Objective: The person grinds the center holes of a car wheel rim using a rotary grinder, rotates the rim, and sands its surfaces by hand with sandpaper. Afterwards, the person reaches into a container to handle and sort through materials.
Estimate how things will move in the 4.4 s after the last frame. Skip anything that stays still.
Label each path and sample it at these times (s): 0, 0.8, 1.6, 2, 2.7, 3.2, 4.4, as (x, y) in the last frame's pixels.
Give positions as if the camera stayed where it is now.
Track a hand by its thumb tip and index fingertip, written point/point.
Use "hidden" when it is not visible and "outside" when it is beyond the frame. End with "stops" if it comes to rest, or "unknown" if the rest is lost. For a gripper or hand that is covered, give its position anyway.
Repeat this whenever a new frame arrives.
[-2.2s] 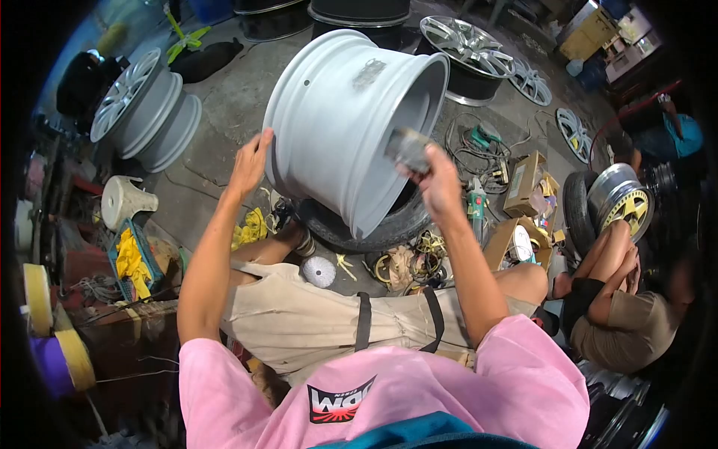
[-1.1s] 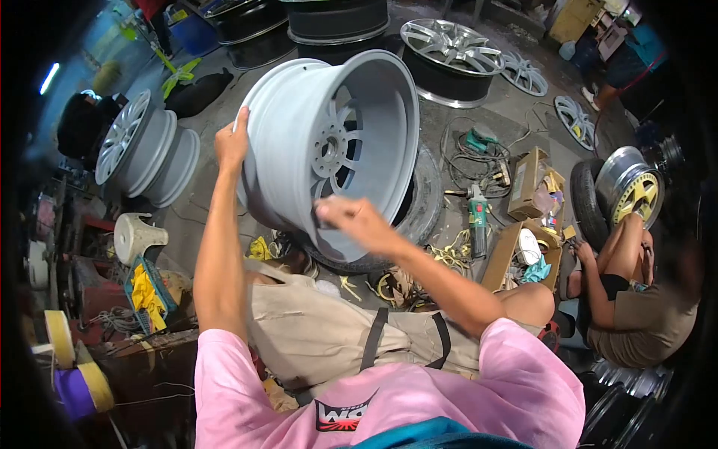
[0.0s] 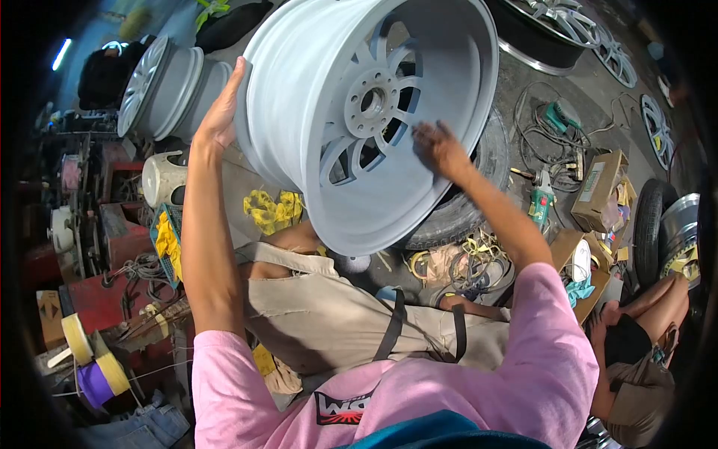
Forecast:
grey primed wheel rim: (365, 112) (371, 113) (367, 117) (366, 109) (376, 124) (370, 121) (371, 116)
dark grey sandpaper piece: (424, 143) (409, 160) (383, 222) (394, 110) (390, 243) (427, 204) (363, 221)
left hand: (237, 63)/(260, 67) (248, 58)/(262, 81) (242, 62)/(250, 92) (241, 61)/(250, 93) (253, 67)/(263, 75) (259, 154)/(277, 151) (244, 72)/(258, 80)
right hand: (419, 158)/(411, 142) (405, 167)/(400, 150) (396, 228)/(397, 225) (430, 107)/(390, 95) (398, 251)/(393, 237) (445, 204)/(428, 181) (356, 231)/(348, 230)

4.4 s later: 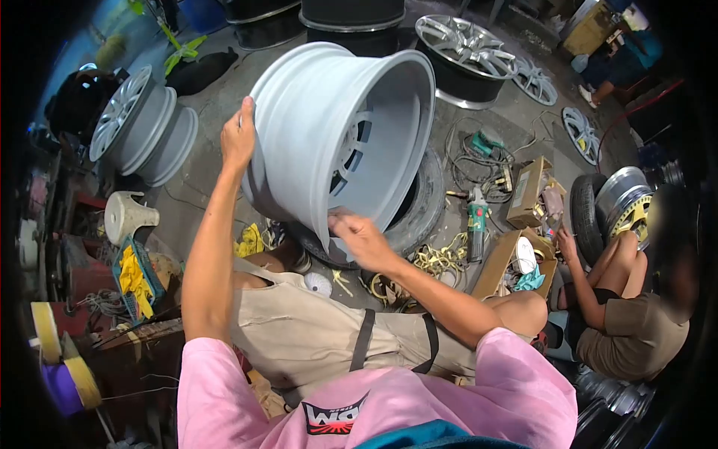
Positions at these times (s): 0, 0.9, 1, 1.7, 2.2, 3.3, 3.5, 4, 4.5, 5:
dark grey sandpaper piece: (337, 219) (332, 211) (356, 192) (378, 179) (351, 250) (319, 229) (372, 197) (353, 205) (390, 113) (357, 188)
left hand: (248, 100)/(249, 112) (241, 96)/(249, 108) (241, 96)/(248, 109) (243, 99)/(249, 122) (251, 101)/(254, 121) (257, 84)/(251, 96) (249, 83)/(246, 97) stops
right hand: (332, 225)/(323, 230) (337, 216)/(326, 209) (356, 201)/(347, 192) (376, 192)/(367, 177) (357, 251)/(354, 251) (324, 227)/(312, 223) (374, 206)/(364, 194) (358, 208)/(352, 199) (396, 131)/(380, 119) (356, 195)/(345, 185)

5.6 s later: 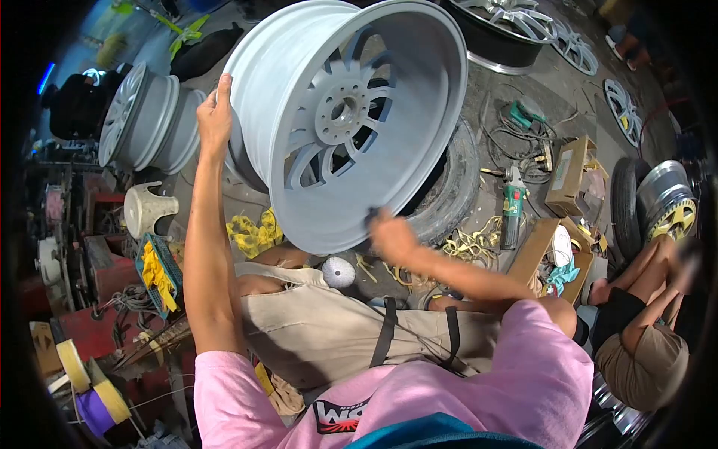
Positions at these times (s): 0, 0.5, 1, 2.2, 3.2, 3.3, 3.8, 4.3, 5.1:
grey primed wheel rim: (342, 121) (347, 117) (346, 118) (352, 129) (354, 137) (354, 138) (336, 194) (336, 194) (336, 138)
dark grey sandpaper piece: (374, 218) (404, 140) (453, 106) (409, 243) (343, 291) (380, 303) (559, 240) (504, 241) hidden
small beige rag: (426, 269) (426, 269) (426, 269) (426, 269) (426, 269) (426, 269) (426, 269) (426, 269) (416, 291)
left hand: (227, 76)/(234, 86) (225, 76)/(232, 87) (226, 76)/(232, 86) (232, 135)/(241, 131) (245, 114)/(223, 94) (235, 124)/(216, 103) (230, 327)/(211, 298) (256, 326)/(240, 306) (235, 101)/(234, 64)
right hand: (386, 227)/(383, 220) (417, 142)/(405, 132) (465, 135)/(452, 120) (411, 252)/(419, 231) (342, 294)/(359, 291) (381, 303)/(394, 297) (555, 240)/(555, 231) (494, 249)/(503, 240) (424, 285)/(431, 279)

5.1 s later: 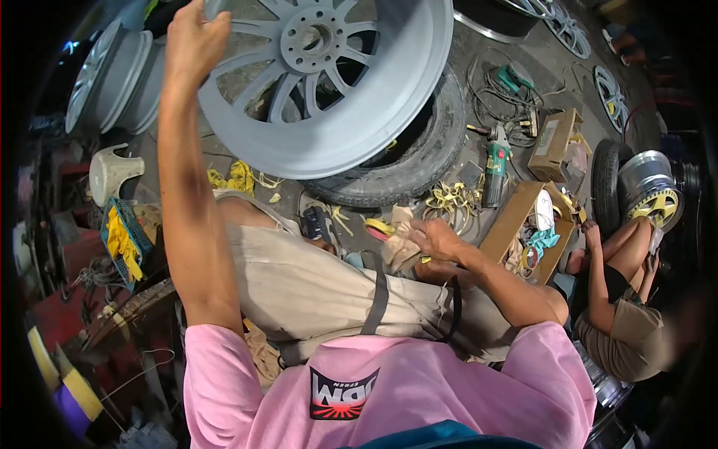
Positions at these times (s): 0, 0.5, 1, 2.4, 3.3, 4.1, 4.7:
grey primed wheel rim: (325, 67) (325, 67) (325, 74) (359, 81) (343, 58) stops
small beige rag: (402, 241) (440, 72) (372, 144) (393, 243) stops
yellow masking tape roll: (379, 229) (463, 29) (356, 106) hidden hidden hidden hidden
left hand: (222, 15)/outside (225, 16)/outside (231, 15)/outside (267, 187)/(274, 127) (276, 282)/(285, 285) (272, 291)/(272, 292) (195, 301)/(194, 311)
right hand: (410, 235)/(416, 230) (448, 69)/(455, 63) (347, 160)/(355, 159) (474, 214)/(478, 201) (523, 192)/(525, 200) (526, 193)/(525, 201) (485, 326)/(485, 303)

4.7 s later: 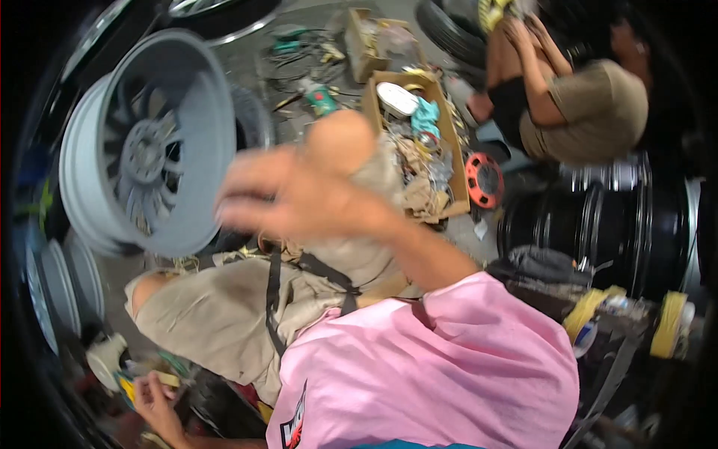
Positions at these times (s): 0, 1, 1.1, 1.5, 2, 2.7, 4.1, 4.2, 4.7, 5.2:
dark grey sandpaper piece: hidden (190, 110) (180, 95) (205, 108) (191, 126) (196, 126) (203, 135) (207, 131) (209, 133) (212, 139)
large tan cloth: (292, 409) (292, 409) (292, 409) (293, 405) (310, 405) outside (264, 371) stops
yellow sandpaper sheet: (272, 418) (272, 418) (272, 418) (267, 412) (283, 422) outside hidden hidden hidden hidden
crumpled clear plastic wrap: outside outside outside outside outside hidden (255, 414) (248, 426) (249, 388) (248, 398)
left hand: (156, 373)/(162, 383) (188, 401)/(192, 409) (221, 402)/(224, 409) (275, 407)/(264, 417) (304, 407)/(287, 399) outside (258, 383)/(252, 379) (255, 400)/(247, 400) (266, 386)/(265, 386) (263, 395)/(269, 392)
right hand: (233, 218)/(232, 203) (217, 133)/(209, 131) (203, 115)/(199, 116) (223, 118)/(228, 112) (205, 136)/(212, 126) (207, 136)/(216, 126) (211, 140)/(222, 127) (216, 137)/(226, 122) stops

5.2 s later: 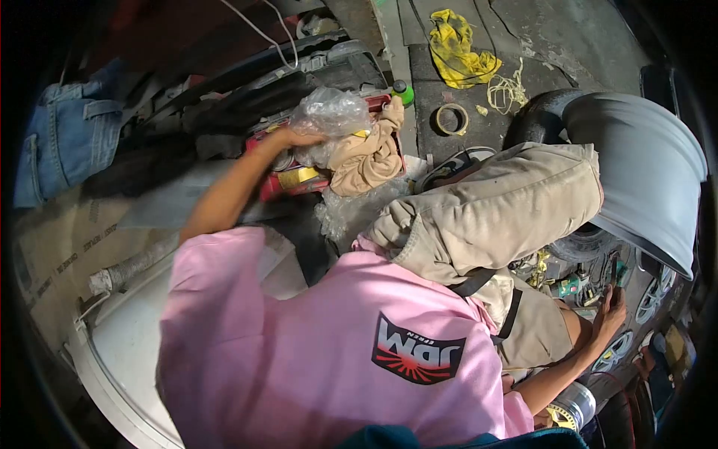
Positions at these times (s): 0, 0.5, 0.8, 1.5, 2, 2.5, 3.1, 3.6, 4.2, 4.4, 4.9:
dark grey sandpaper piece: (615, 275) (616, 284) (615, 283) (613, 294) (621, 281) (607, 293) (624, 322) hidden hidden hidden hidden
red tin can with silver lid: (283, 157) (280, 145) (270, 155) (510, 99) (503, 100) stops
small red tube: hidden hidden hidden hidden hidden (263, 147) (276, 145) (294, 144) (472, 127) (472, 135) (482, 134)
left hand: (327, 135)/(326, 139) (298, 161)/(262, 137) (277, 160)/(245, 135) (495, 114)/(516, 72) (323, 168)/(312, 168) (283, 149)/(274, 153) (279, 154)/(273, 153) (274, 156)/(271, 152) (406, 112)/(396, 111) (420, 104)/(410, 104) (444, 91)/(435, 92)
right hand: (612, 287)/(612, 289) (610, 295)/(611, 299) (613, 295)/(612, 297) (611, 302)/(610, 306) (614, 296)/(612, 298) (604, 302)/(607, 301) (615, 334)/(617, 333) (544, 309)/(547, 311) (510, 311)/(511, 310) (507, 323)/(506, 324) (487, 342)/(486, 348)

